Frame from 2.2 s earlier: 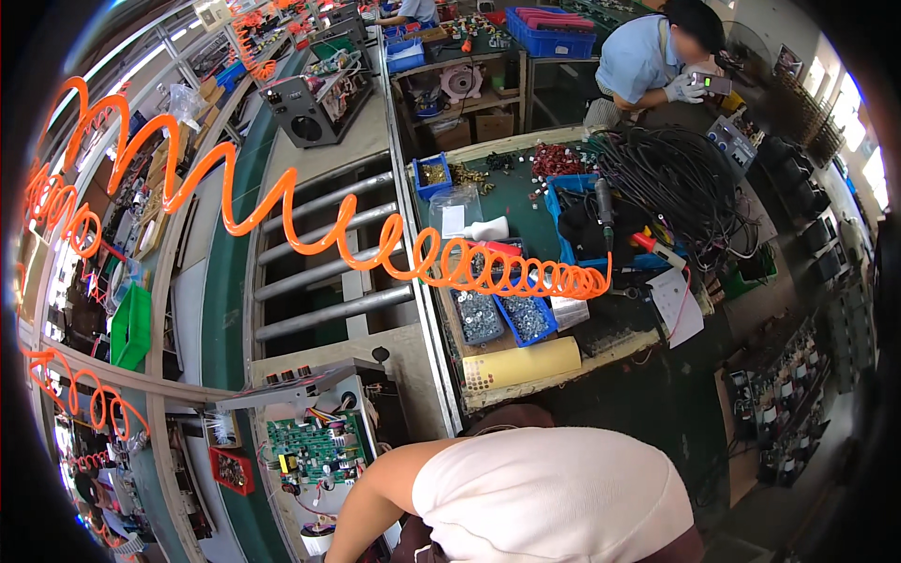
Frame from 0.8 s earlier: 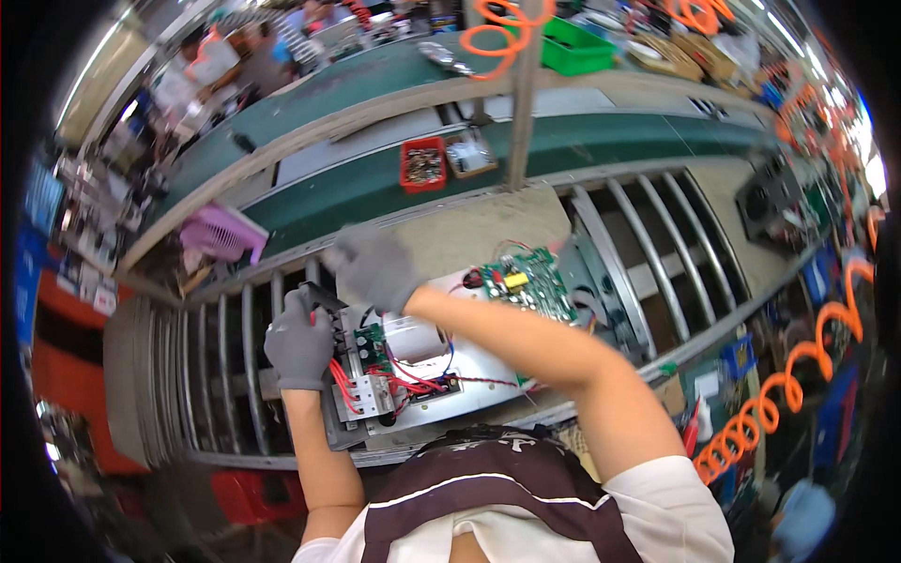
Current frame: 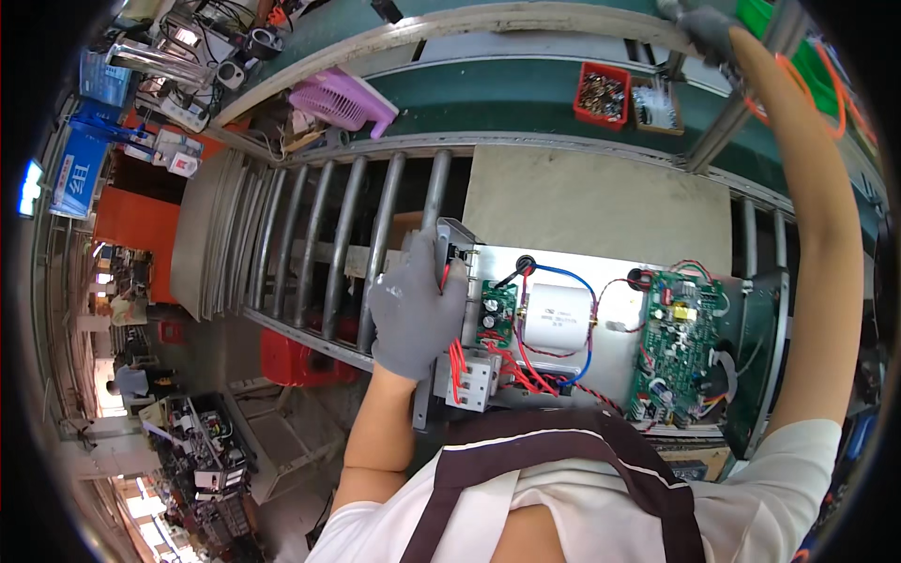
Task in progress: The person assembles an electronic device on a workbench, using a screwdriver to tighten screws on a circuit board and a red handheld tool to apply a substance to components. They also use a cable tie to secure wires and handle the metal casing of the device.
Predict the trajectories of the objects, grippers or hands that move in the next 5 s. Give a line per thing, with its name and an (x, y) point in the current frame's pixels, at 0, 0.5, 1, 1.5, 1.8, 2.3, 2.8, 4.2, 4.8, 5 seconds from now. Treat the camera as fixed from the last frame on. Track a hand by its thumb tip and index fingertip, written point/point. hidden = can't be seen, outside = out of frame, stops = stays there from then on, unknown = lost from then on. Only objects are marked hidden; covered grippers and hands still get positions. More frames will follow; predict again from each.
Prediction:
open metal electronic device chassis: (591, 338) (592, 326) (586, 333) (588, 335) (589, 338) (588, 340) (587, 338) (587, 341) (576, 331) (576, 326)
silver pneumatic screwdriver: (681, 13) (604, 251) (573, 286) (567, 286) (564, 288) (569, 297) (570, 305) (562, 323) (624, 210) (681, 17)
left hand: (453, 276)/(426, 240) (460, 290)/(425, 263) (457, 290)/(425, 267) (456, 291)/(425, 270) (455, 291)/(424, 270) (457, 299)/(427, 269) (459, 299)/(426, 267) (464, 390)/(411, 342) (441, 381)/(410, 352) (439, 356)/(408, 338)
right hand: (665, 29)/(672, 34) (648, 265)/(615, 215) (601, 299)/(579, 252) (604, 304)/(577, 254) (597, 299)/(575, 258) (603, 312)/(584, 267) (605, 321)/(581, 273) (601, 330)/(569, 287) (641, 254)/(627, 190) (670, 52)/(677, 31)

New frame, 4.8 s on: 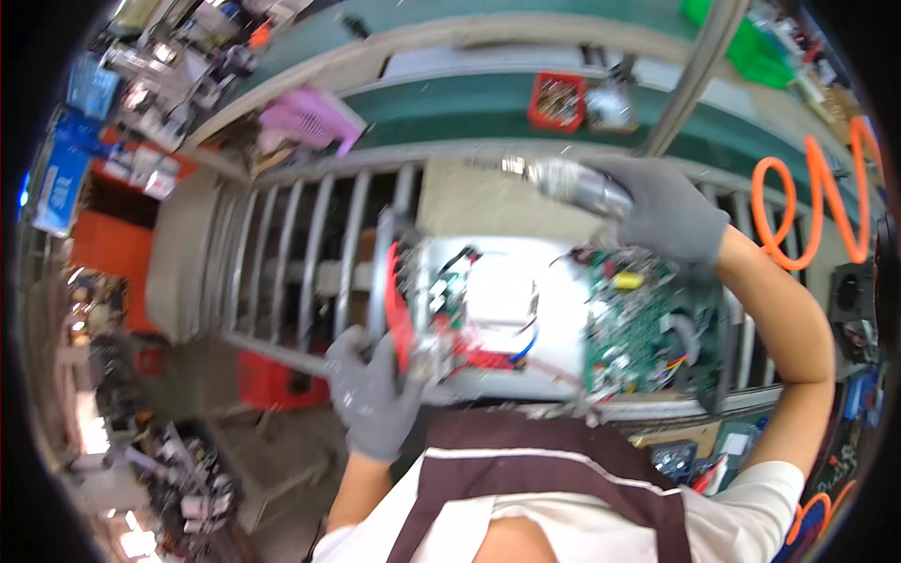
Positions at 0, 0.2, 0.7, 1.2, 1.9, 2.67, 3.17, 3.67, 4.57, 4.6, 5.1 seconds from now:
open metal electronic device chassis: (549, 317) (548, 310) (541, 318) (548, 334) (575, 315) stops
silver pneumatic screwdriver: (580, 186) (636, 14) (639, 2) hidden hidden hidden hidden hidden hidden hidden hidden
red squeeze bottle with nozzle: (707, 477) (707, 477) (707, 477) (707, 477) (707, 477) (707, 477) (706, 473) (706, 470) (670, 493) (667, 493) (591, 315)
left hand: (418, 366)/(386, 338) (414, 340)/(384, 324) (404, 297)/(383, 299) (393, 242)/(369, 244) (477, 215)/(463, 191) (439, 227)/(426, 212) (415, 365)/(412, 336) (429, 363)/(441, 359) (437, 394)/(435, 366) (443, 393)/(444, 377) (459, 388)/(466, 388)
right hand: (602, 230)/(586, 174) (627, 48)/(636, 28) (651, 69)/(640, 40) (711, 337)/(716, 283) (657, 289)/(671, 254) (682, 277)/(706, 243) (666, 463)/(683, 461) (693, 471)/(707, 475) (676, 513)/(679, 487) (670, 514)/(676, 484) (604, 311)/(610, 300)

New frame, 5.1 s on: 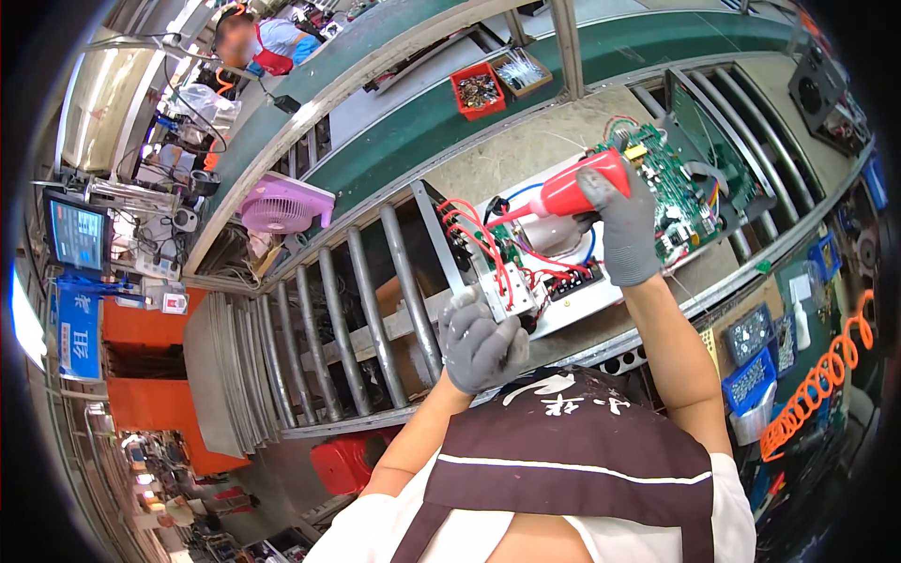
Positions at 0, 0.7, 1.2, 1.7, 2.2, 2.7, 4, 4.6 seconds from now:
red squeeze bottle with nozzle: (577, 187) (537, 199) (549, 180) (526, 172) (513, 133) (470, 151) (572, 164) (642, 175)
left hand: (510, 333)/(515, 323) (522, 344)/(517, 335) (525, 342)/(519, 334) (521, 344)/(515, 336) (524, 344)/(512, 339) (528, 366)/(514, 358) (499, 360)/(486, 335) (464, 215)/(477, 182)
right hand: (585, 177)/(588, 174) (541, 201)/(551, 183) (555, 172)/(558, 169) (531, 160)/(539, 162) (511, 120)/(525, 122) (457, 138)/(472, 145) (594, 106)/(582, 120) (676, 160)/(653, 167)

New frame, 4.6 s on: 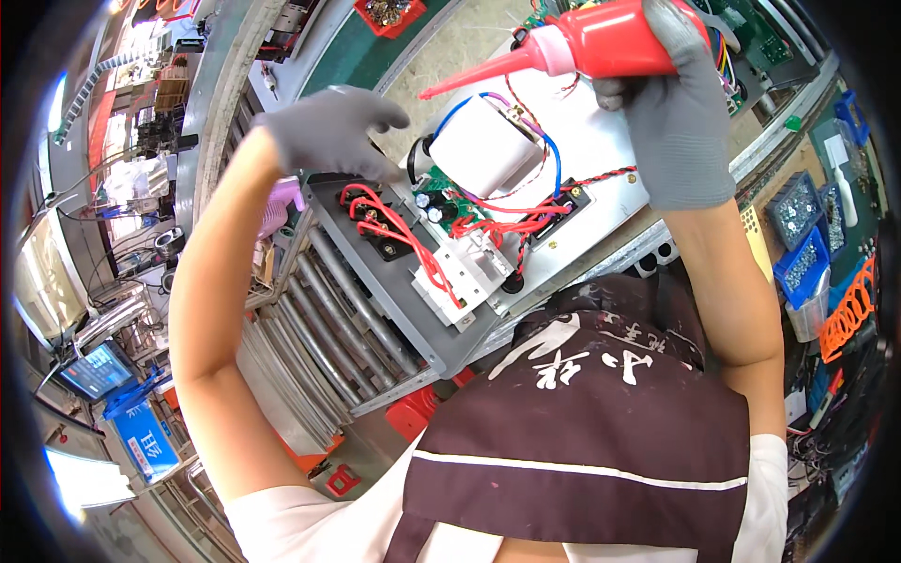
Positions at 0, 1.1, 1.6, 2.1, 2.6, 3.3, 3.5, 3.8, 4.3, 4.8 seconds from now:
open metal electronic device chassis: (549, 162) (549, 162) (549, 162) (549, 162) (542, 141) (558, 134) (563, 130) (560, 131) (562, 127) (560, 138)
red squeeze bottle with nozzle: (612, 39) (493, 183) (490, 179) (514, 255) (543, 224) (477, 192) (473, 185) (470, 207) (505, 196) (493, 209)
left hand: (391, 171)/(399, 118) (423, 181)/(432, 148) (343, 130)/(338, 91) (327, 284)/(316, 254) (372, 282)/(364, 269) (389, 281)/(390, 264) stops
right hand: (665, 3)/(627, 21) (489, 208)/(481, 136) (477, 196)/(482, 131) (507, 279)/(499, 217) (537, 264)/(554, 181) (473, 222)/(466, 153) (473, 211)/(457, 145) (476, 231)/(447, 161) (509, 223)/(495, 145) (497, 243)/(466, 164)

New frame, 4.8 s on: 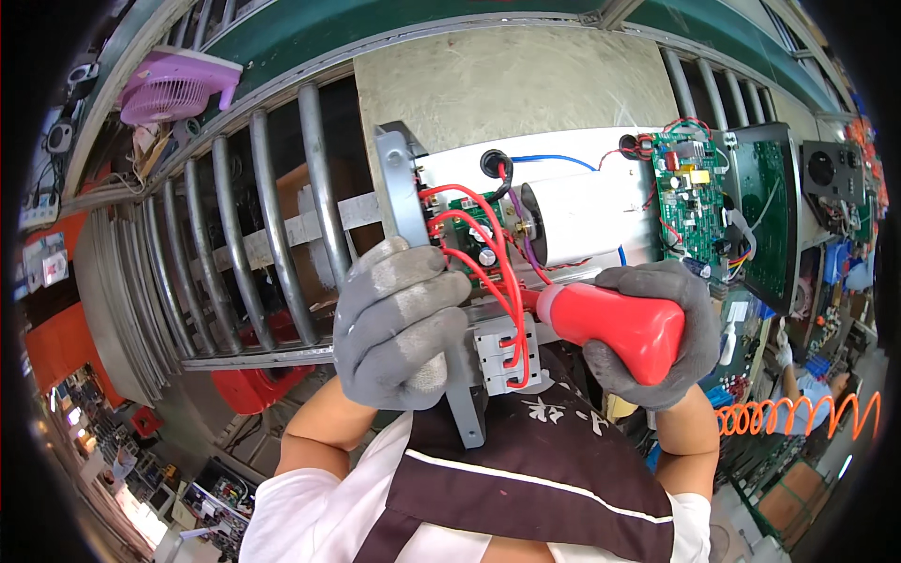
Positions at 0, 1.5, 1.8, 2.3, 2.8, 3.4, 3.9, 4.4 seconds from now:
open metal electronic device chassis: (598, 232) (583, 177) (580, 151) (573, 147) (582, 157) (588, 165) (587, 144) (575, 120)
red squeeze bottle with nozzle: (612, 324) (792, 263) (789, 254) (685, 272) (711, 246) (693, 233) (753, 283) (720, 276)
left hand: (455, 336)/(457, 316) (442, 281)/(435, 261) (388, 6)/outside outside (394, 18)/outside (389, 36)/(378, 10) outside outside
right hand: (575, 339)/(625, 281) (815, 288)/(798, 249) (813, 285)/(792, 241) (710, 277)/(693, 260) (731, 247)/(728, 236) (687, 228)/(709, 216) (773, 299)/(758, 279) (714, 270)/(733, 273)

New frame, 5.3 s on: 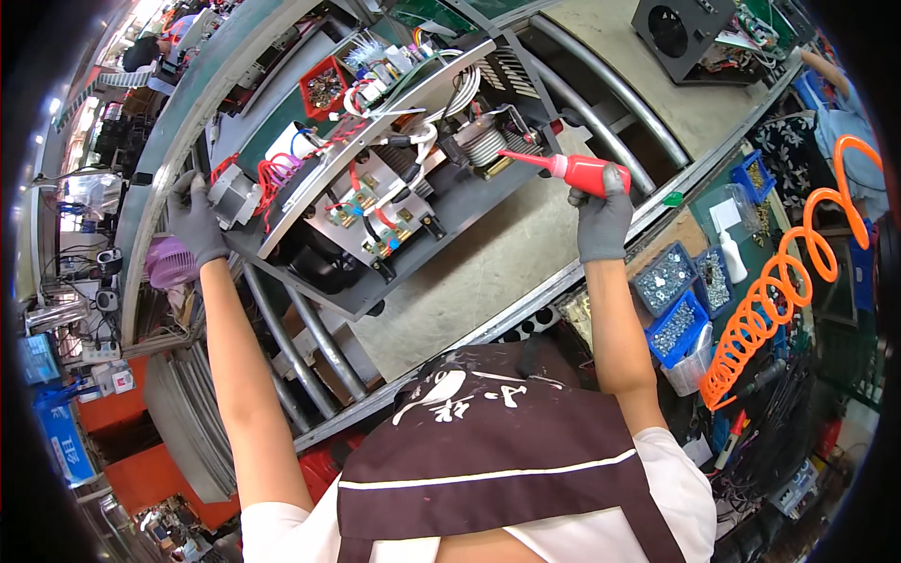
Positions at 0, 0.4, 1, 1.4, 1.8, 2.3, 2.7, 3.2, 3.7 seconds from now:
open metal electronic device chassis: (380, 162) (369, 161) (360, 168) (362, 169) (365, 168) (365, 167) (368, 174) (363, 181) (366, 183)
red squeeze bottle with nozzle: (588, 175) (574, 171) (462, 96) (478, 97) (478, 103) (490, 102) (502, 92) (493, 104) (548, 88)
left hand: (197, 175)/(194, 172) (198, 178)/(193, 174) (202, 179)/(199, 173) (203, 181)/(197, 175) (202, 183)/(197, 177) (197, 193)/(192, 187) (193, 202)/(187, 196) (192, 209)/(186, 202) (181, 226)/(178, 216)
right hand: (615, 167)/(596, 164) (612, 168)/(579, 158) (447, 103)/(488, 67) (460, 103)/(499, 73) (458, 111)/(497, 78) (476, 105)/(518, 78) (504, 88)/(525, 74) (492, 99)/(514, 80) (552, 82)/(567, 77)

